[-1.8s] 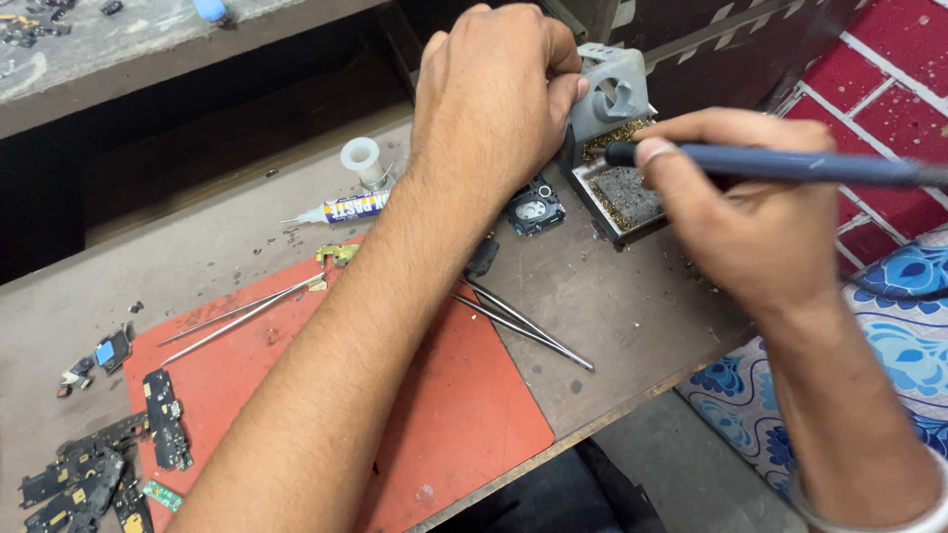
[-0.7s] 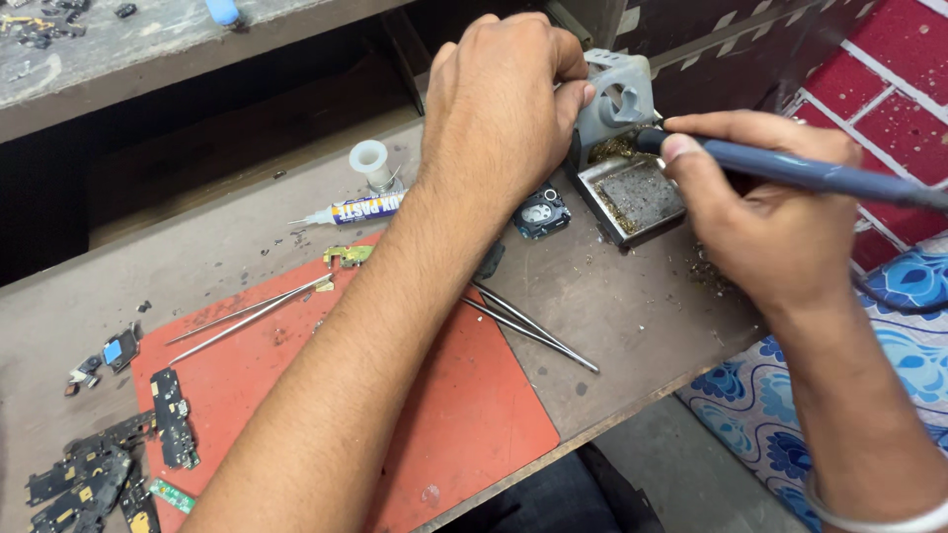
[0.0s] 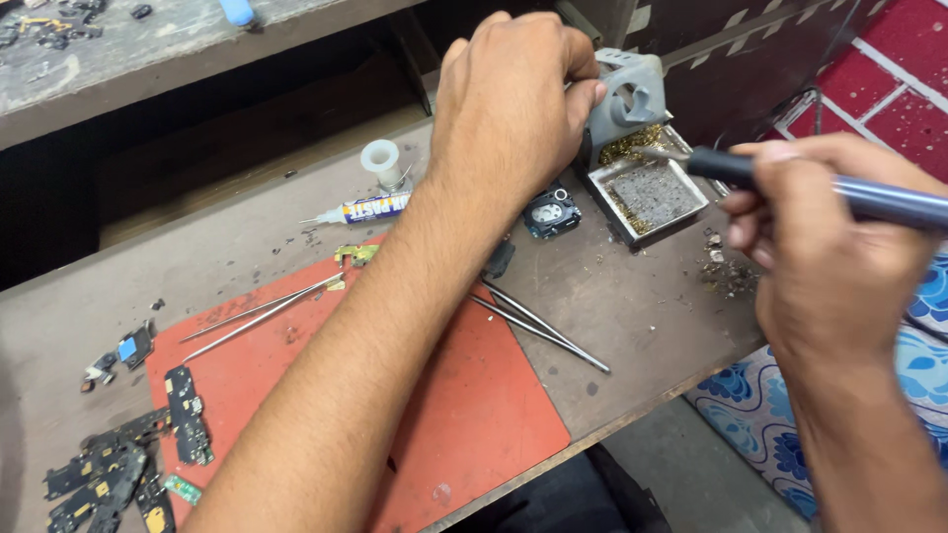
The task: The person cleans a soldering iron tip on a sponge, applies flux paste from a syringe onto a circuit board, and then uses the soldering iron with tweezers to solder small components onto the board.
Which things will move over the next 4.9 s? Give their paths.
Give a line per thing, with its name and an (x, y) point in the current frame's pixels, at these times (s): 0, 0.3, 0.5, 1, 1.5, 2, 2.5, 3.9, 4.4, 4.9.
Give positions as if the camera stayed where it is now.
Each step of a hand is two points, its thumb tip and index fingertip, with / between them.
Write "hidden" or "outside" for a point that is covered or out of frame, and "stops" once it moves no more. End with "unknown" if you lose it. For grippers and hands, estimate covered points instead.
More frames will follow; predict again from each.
blue soldering iron: (852, 195) (821, 215) (826, 212) (682, 192) (737, 84) (676, 208) (636, 232) (632, 206) stops
white solder wire spool: (382, 161) (382, 161) (382, 161) (382, 161) (365, 136) (339, 164) (363, 209) (421, 238) stops
left hand: (598, 86)/(584, 78) (565, 75)/(572, 56) (493, 73)/(508, 50) (380, 176)/(378, 137) (353, 147)/(360, 113) (319, 185)/(332, 133) (337, 253)/(329, 168) (402, 281)/(380, 211) stops
right hand: (773, 141)/(748, 145) (777, 166)/(723, 175) (778, 151)/(733, 179) (566, 152)/(591, 99) (724, 87)/(679, 91) (606, 186)/(560, 171) (554, 240)/(541, 202) (572, 202)/(559, 217) stops

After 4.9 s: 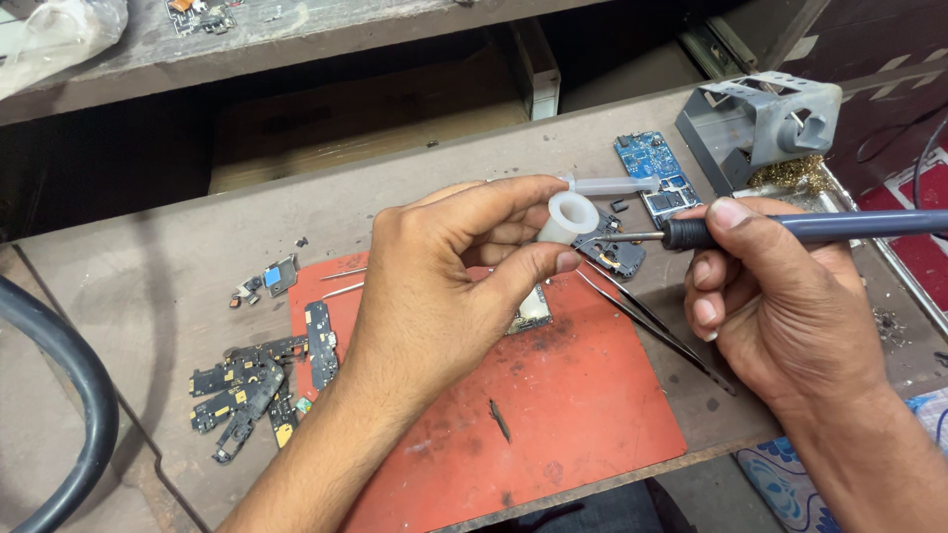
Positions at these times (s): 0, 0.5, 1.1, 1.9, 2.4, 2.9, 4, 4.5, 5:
blue soldering iron: (807, 228) (805, 226) (806, 227) (794, 224) (749, 194) (727, 181) (736, 187) (739, 185) (749, 187)
white solder wire spool: (567, 219) (568, 221) (567, 222) (557, 220) (519, 198) (491, 195) (506, 209) (468, 183) (430, 194)
left hand: (567, 256)/(564, 186) (569, 260)/(561, 189) (565, 258)/(561, 186) (558, 253)/(554, 187) (517, 228)/(510, 166) (492, 226)/(484, 161) (506, 243)/(495, 175) (466, 217)/(460, 138) (443, 209)/(428, 171)
right hand: (731, 213)/(714, 229) (734, 207)/(714, 225) (729, 209)/(712, 226) (718, 207)/(696, 222) (679, 181)/(644, 177) (651, 188)/(635, 194) (651, 193)/(642, 207) (661, 187)/(654, 205) (663, 182)/(655, 202)

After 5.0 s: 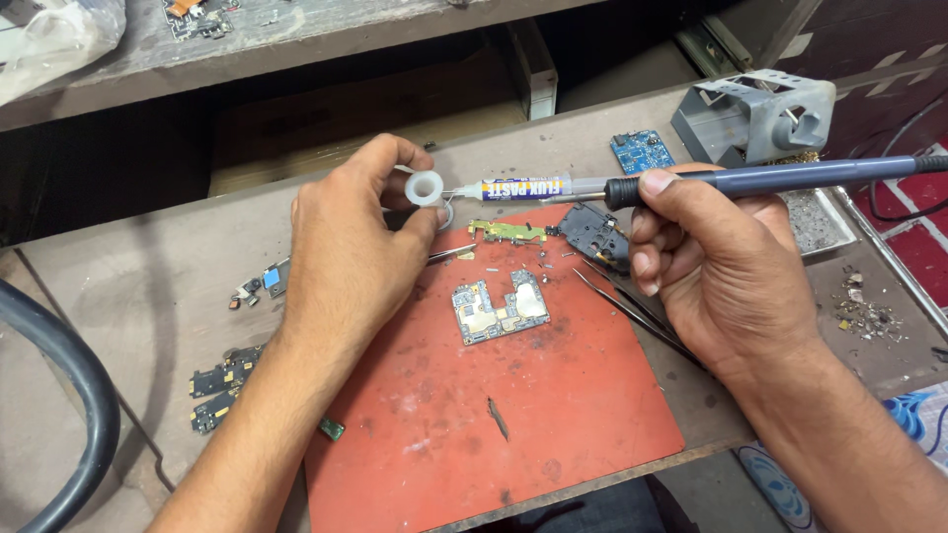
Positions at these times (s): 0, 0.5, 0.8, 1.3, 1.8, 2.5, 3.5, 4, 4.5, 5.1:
blue soldering iron: (748, 181) (914, 183) outside outside outside outside outside outside outside (915, 220)
white solder wire spool: (427, 192) (450, 196) (463, 198) stops
flux paste syringe: (542, 187) (542, 187) (542, 187) (542, 187) (542, 187) (542, 187) (542, 187) (542, 187) (542, 187) (627, 94)
left hand: (439, 208)/(424, 170) (573, 177)/(579, 99) (760, 123)/(765, 69) (793, 125)/(788, 90) (808, 129)/(799, 91) (813, 129)/(804, 91) (807, 128)/(801, 90) (808, 124)/(802, 86) (639, 131)/(678, 112) (574, 119)/(608, 61)
right hand: (661, 177)/(653, 197) (827, 158)/(813, 163) (921, 168)/(912, 170) (881, 169)/(872, 161) (868, 157)/(878, 142) (879, 168)/(879, 156) (897, 168)/(882, 166) (902, 167)/(884, 166) outside/(932, 197) (836, 184)/(787, 192)

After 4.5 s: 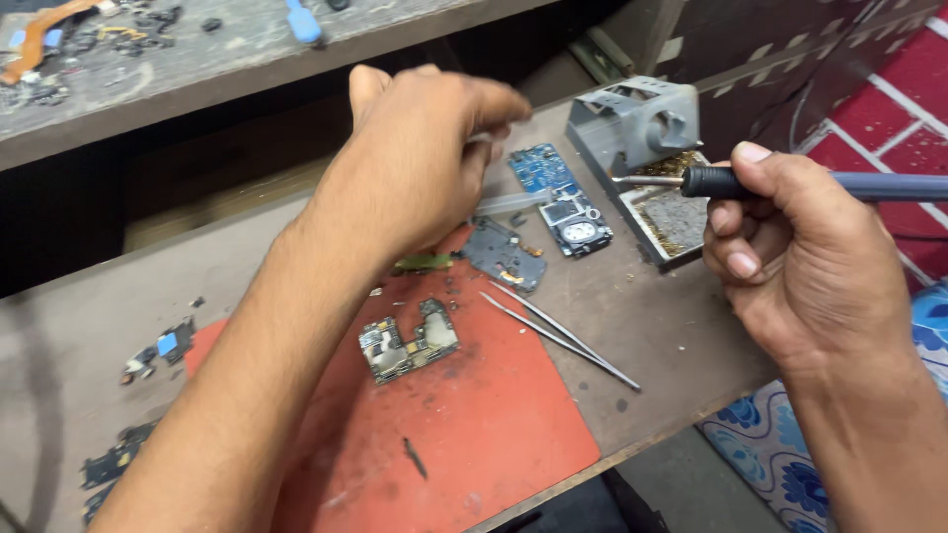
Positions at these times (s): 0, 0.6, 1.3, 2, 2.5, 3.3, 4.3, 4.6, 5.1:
blue soldering iron: (844, 185) (717, 206) (595, 260) (589, 268) (582, 276) stops
flux paste syringe: (507, 203) (415, 114) (214, 258) (234, 277) (246, 288) (247, 292) (237, 289) (238, 286) (226, 287)
left hand: (483, 143)/(518, 121) (399, 142)/(413, 82) (248, 285)/(103, 176) (268, 309)/(66, 198) (276, 314)/(98, 212) (283, 309)/(110, 204) (272, 311)/(98, 207) (278, 299)/(97, 183) (268, 298)/(79, 194)
right hand: (759, 156)/(743, 180) (650, 179)/(613, 190) (520, 270)/(496, 271) (511, 282)/(489, 284) (494, 291)/(478, 292) stops

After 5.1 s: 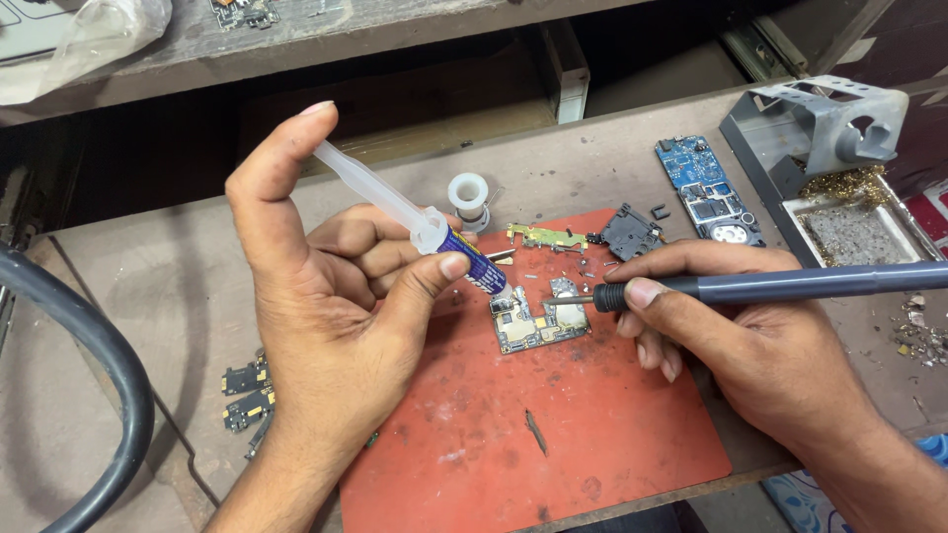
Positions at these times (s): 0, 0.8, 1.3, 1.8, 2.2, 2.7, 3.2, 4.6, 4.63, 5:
flux paste syringe: (428, 230) (436, 231) (426, 224) (429, 227) (429, 223) (436, 227) (429, 224) (471, 254) stops
left hand: (446, 249)/(320, 115) (451, 253)/(337, 121) (440, 248)/(315, 111) (447, 249)/(326, 119) (442, 244)/(326, 114) (449, 247)/(333, 124) (442, 243)/(327, 119) (480, 276)/(380, 149) stops

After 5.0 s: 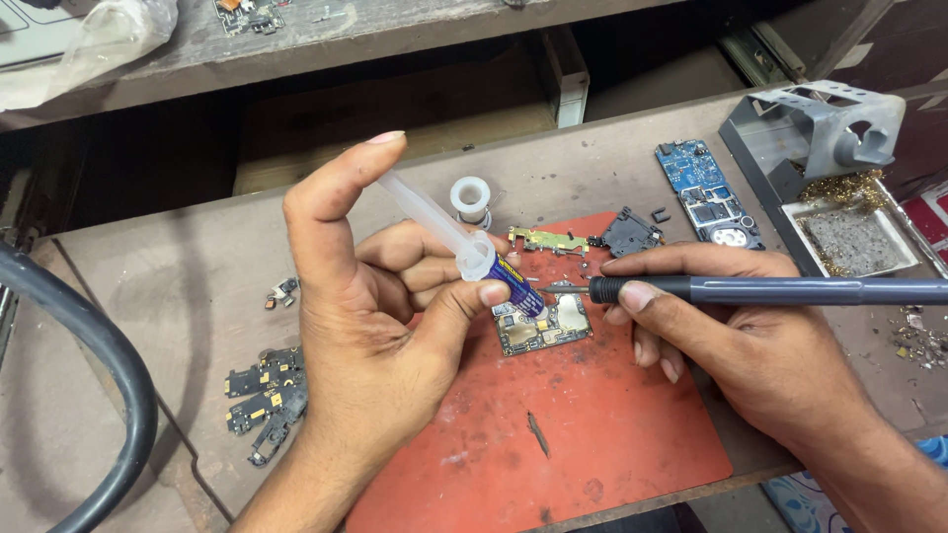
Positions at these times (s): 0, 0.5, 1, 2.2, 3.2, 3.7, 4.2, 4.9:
blue soldering iron: (748, 290) (750, 289) (754, 289) (753, 292) (752, 289) (777, 269) (877, 228) outside
white solder wire spool: (471, 200) (471, 200) (471, 200) (445, 189) (436, 194) stops
flux paste syringe: (474, 256) (466, 253) (407, 189) (481, 222) stops
dark steel tweezers: hidden hidden hidden hidden hidden (634, 297) (634, 297) (726, 278)
left hand: (484, 278)/(384, 147) (478, 267)/(372, 132) (427, 207)/(337, 108) (446, 207)/(456, 172) (519, 372)/(498, 290) (460, 290)/(471, 253) (564, 350)/(549, 276) (657, 276)/(681, 250)
right hand: (639, 291)/(611, 275) (639, 289)/(611, 273) (642, 291)/(617, 275) (637, 289)/(612, 275) (640, 290)/(615, 271) (683, 256)/(645, 243) (805, 202)/(749, 185) outside/(881, 143)

